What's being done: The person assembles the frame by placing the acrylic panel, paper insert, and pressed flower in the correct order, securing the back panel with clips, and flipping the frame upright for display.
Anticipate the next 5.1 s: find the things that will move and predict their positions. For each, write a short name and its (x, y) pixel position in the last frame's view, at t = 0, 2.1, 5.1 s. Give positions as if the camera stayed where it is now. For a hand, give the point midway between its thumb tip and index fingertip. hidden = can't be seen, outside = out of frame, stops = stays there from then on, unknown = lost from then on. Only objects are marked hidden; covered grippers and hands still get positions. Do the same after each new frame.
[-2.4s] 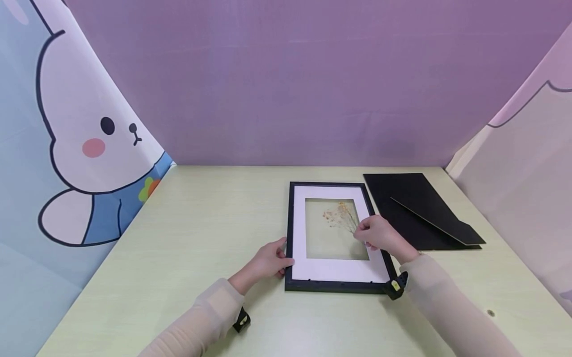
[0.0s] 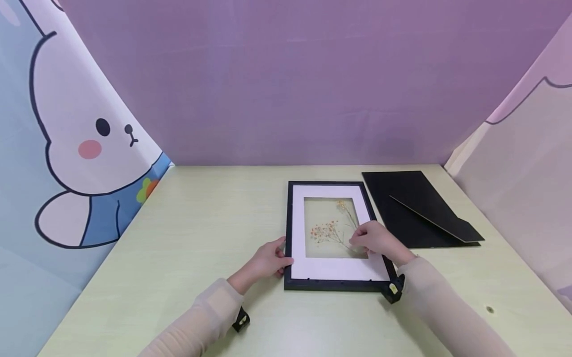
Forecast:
right hand: (351, 243) (416, 252) unknown

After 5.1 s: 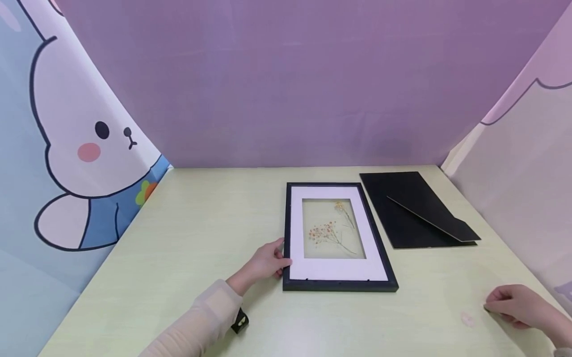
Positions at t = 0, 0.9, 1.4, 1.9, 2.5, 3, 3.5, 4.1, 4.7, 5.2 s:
pressed white daisy: (487, 308) (486, 304) (485, 302) (477, 294) (461, 279) (444, 263) (428, 247) (405, 234) (391, 230) (378, 231)

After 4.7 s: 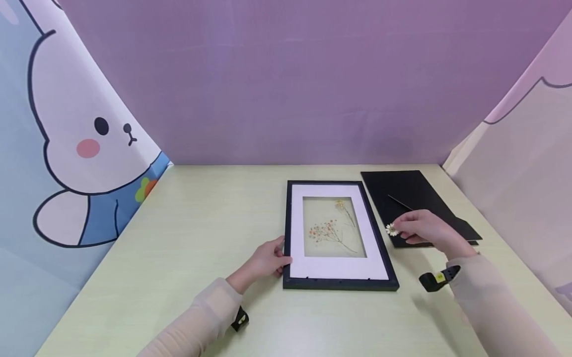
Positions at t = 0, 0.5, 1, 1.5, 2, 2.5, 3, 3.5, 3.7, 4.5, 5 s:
pressed white daisy: (392, 229) (379, 231) (369, 236) (359, 239) (356, 239) stops
right hand: (392, 227) (377, 228) (366, 233) (358, 235) (355, 236) (353, 237) (363, 232) (378, 231) (388, 233) (410, 238) (423, 245)

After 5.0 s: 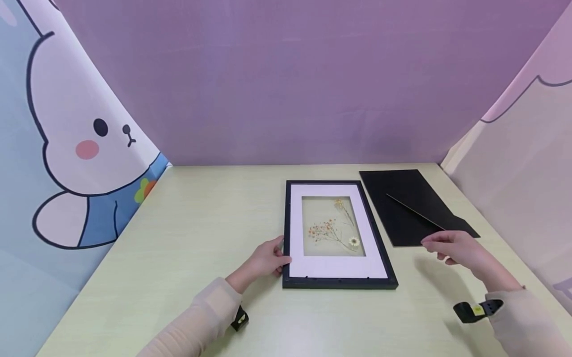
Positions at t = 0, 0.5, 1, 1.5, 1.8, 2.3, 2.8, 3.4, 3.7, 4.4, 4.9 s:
pale pink pressed petal: hidden (466, 316) (466, 316) (466, 316) (466, 316) (466, 316) (466, 316) (468, 317) (468, 315) (465, 298) (457, 274)
right hand: (422, 244) (433, 253) (445, 266) (454, 276) (458, 282) (460, 296) (462, 307) (466, 316) (468, 314) (466, 293) (453, 270)

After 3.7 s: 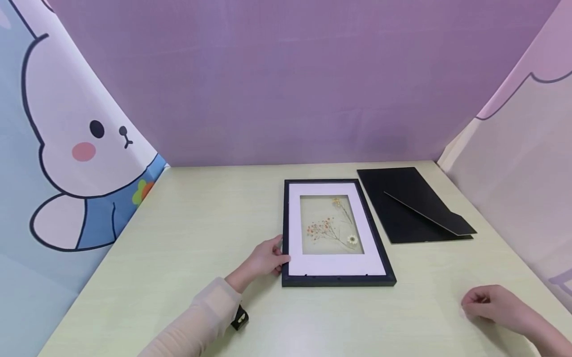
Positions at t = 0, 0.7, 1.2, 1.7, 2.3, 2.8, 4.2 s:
pale pink pressed petal: (466, 310) (462, 293) (454, 270) (446, 259) (432, 246) (418, 236) (377, 217)
right hand: (466, 310) (463, 289) (451, 266) (442, 255) (430, 241) (418, 232) (378, 214)

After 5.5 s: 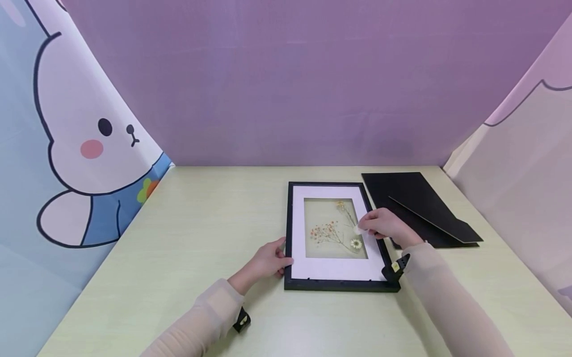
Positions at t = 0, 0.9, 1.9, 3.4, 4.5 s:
right hand: (358, 226) (352, 232) (351, 233) (377, 222) (406, 220)

